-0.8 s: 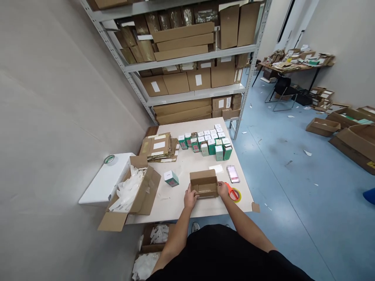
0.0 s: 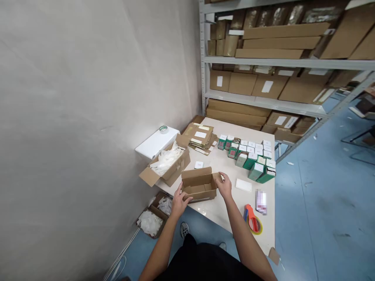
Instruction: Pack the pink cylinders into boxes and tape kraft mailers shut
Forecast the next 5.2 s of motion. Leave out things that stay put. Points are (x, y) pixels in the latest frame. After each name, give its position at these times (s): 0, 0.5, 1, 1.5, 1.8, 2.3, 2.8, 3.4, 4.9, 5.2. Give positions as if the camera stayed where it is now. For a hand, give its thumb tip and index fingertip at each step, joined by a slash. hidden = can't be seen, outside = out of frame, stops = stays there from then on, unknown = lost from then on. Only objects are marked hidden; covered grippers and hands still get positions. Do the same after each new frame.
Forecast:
small kraft mailer box: (199, 186) (176, 187) (173, 188) (174, 187) (183, 186) (219, 188) (224, 188) (220, 187) stops
green and white product carton: (199, 165) (199, 165) (199, 165) (199, 165) (199, 165) (199, 165) (199, 165) (198, 166) (221, 181) (218, 187)
white packing paper wad: hidden hidden (174, 157) (174, 155) (183, 154) (215, 188) (228, 193) (220, 188) hidden hidden
left hand: (190, 197)/(189, 199) (167, 198)/(165, 200) (162, 201)/(160, 201) (163, 200)/(162, 200) (173, 199)/(172, 200) (211, 200)/(210, 200) (216, 195)/(215, 193) (195, 173)/(198, 169) (212, 175)/(212, 170) (211, 183)/(211, 173)
right hand: (217, 178)/(218, 172) (176, 162)/(175, 155) (172, 160)/(170, 157) (170, 158)/(170, 158) (182, 159)/(180, 161) (215, 199)/(217, 189) (231, 193)/(230, 186) (206, 171)/(207, 169) (229, 190)/(236, 188) (233, 191)/(240, 188)

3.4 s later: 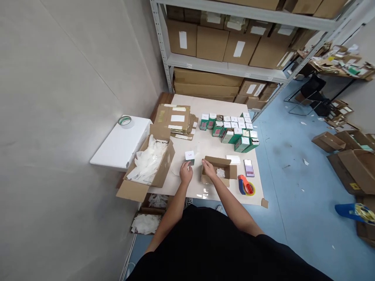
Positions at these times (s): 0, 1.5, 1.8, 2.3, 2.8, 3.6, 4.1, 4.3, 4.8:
small kraft mailer box: (218, 171) (217, 172) (217, 171) (219, 170) (201, 185) (172, 180) (173, 180) (175, 180) (196, 176)
green and white product carton: (190, 158) (219, 166) (216, 172) (218, 172) (203, 187) (173, 181) (174, 182) (176, 181) (198, 178)
white packing paper strip: hidden hidden hidden hidden hidden hidden (158, 146) (162, 150) (194, 151)
left hand: (189, 166)/(191, 161) (209, 163)/(206, 157) (208, 170)/(206, 160) (210, 180)/(210, 179) (200, 197)/(199, 195) (174, 193)/(175, 195) (174, 195)/(176, 195) (176, 193)/(177, 194) (196, 191)/(196, 192)
right hand: (202, 161)/(201, 158) (230, 173)/(233, 167) (233, 172)/(237, 166) (236, 174)/(236, 165) (209, 178)/(205, 168) (164, 151)/(159, 149) (160, 148)/(159, 149) (163, 146)/(160, 146) (200, 151)/(197, 151)

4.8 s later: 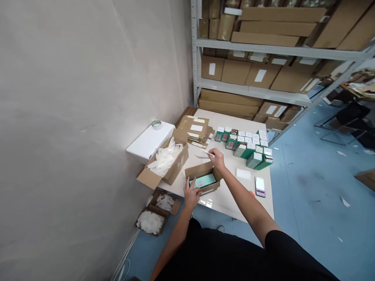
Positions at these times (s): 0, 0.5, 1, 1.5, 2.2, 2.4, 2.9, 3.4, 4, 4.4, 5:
small kraft mailer box: (203, 179) (219, 179) (219, 182) (217, 181) (219, 180) (220, 181) (226, 183) (230, 185) (229, 187) (227, 186) (226, 186)
green and white product carton: (204, 181) (219, 182) (219, 182) (216, 181) (219, 179) hidden hidden hidden hidden hidden hidden
orange and blue tape dispenser: (252, 195) (252, 195) (252, 195) (252, 195) (252, 195) (252, 195) (256, 202) (254, 202) (248, 197) (237, 187) (236, 187)
white packing paper strip: (204, 154) (220, 181) (219, 181) (218, 181) hidden hidden hidden hidden hidden hidden hidden
left hand: (200, 192)/(200, 193) (214, 189)/(214, 189) (209, 188)/(213, 179) (203, 191)/(207, 183) (210, 175)/(218, 166) (210, 178)/(215, 174) (218, 186)/(219, 176) (221, 188)/(221, 179) (219, 189)/(221, 180) (221, 190)/(222, 181) (232, 173)/(232, 171)
right hand: (209, 155)/(207, 154) (224, 186)/(224, 179) (235, 194)/(242, 191) (220, 196)/(227, 186) (227, 190)/(235, 188) (227, 189)/(233, 188) (246, 195)/(252, 189) (246, 203)/(249, 200) (247, 200)/(249, 196) (236, 191)/(234, 185) (235, 192)/(234, 187)

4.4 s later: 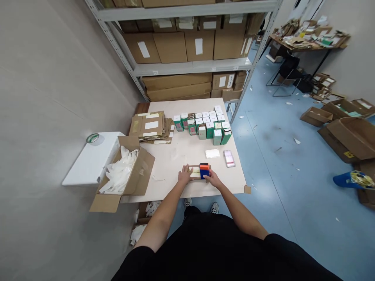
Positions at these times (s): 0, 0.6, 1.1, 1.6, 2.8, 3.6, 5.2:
orange and blue tape dispenser: (204, 171) (204, 171) (202, 171) (203, 171) (206, 170) (205, 170) (218, 172)
left hand: (193, 179)/(193, 169) (195, 161)/(196, 157) (199, 163)/(200, 164) (195, 163)/(195, 164) (179, 170)/(181, 170) (183, 171)/(185, 174) (182, 168)/(184, 170)
right hand: (202, 175)/(202, 169) (202, 177)/(202, 171) (199, 177)/(200, 172) (201, 172)/(202, 169) (203, 172)/(206, 168) (203, 171)/(206, 168) (216, 171)/(222, 172)

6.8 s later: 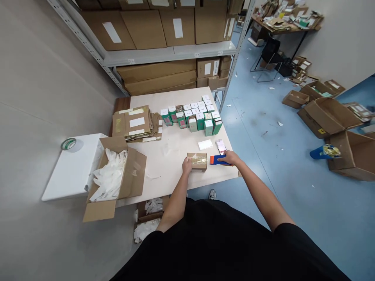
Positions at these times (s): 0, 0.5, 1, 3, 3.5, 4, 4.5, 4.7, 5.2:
small kraft mailer box: (197, 162) (188, 162) hidden hidden (174, 164) (186, 162) stops
orange and blue tape dispenser: (219, 160) (200, 162) (172, 162) (193, 157) (168, 159) (195, 156) (205, 156) (201, 158) (216, 162)
left hand: (189, 157)/(191, 158) (176, 158)/(177, 159) unknown
right hand: (217, 160)/(223, 159) (201, 161)/(206, 162) (170, 162)/(177, 160) (192, 156)/(198, 156) (164, 159)/(173, 156) (192, 157)/(198, 154) (203, 157)/(210, 154) (201, 160)/(207, 157) (216, 168)/(216, 162)

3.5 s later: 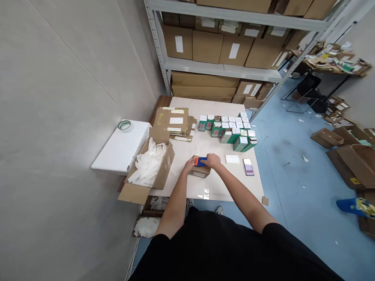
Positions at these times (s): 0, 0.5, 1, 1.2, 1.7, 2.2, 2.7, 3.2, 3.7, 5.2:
small kraft mailer box: (200, 169) (212, 170) (211, 170) (210, 169) (209, 169) (209, 169) (214, 165) (214, 160) (211, 161) (211, 161)
orange and blue tape dispenser: (201, 162) (227, 167) (237, 170) (230, 171) (243, 179) stops
left hand: (195, 157)/(195, 155) (206, 163)/(205, 161) (206, 163)/(205, 162) (207, 163)/(205, 162) (205, 162)/(205, 162) (206, 163)/(204, 161) (209, 168)/(204, 158) (212, 164)/(213, 157) (230, 158)/(228, 154) (225, 148)/(227, 150)
right hand: (201, 161)/(207, 160) (227, 168)/(233, 166) (237, 170)/(243, 169) (233, 172)/(237, 171) (243, 185)/(243, 179) (219, 174)/(218, 168) (224, 168)/(223, 167) (227, 165)/(231, 159) (236, 162)/(237, 156) (237, 155)/(237, 154)

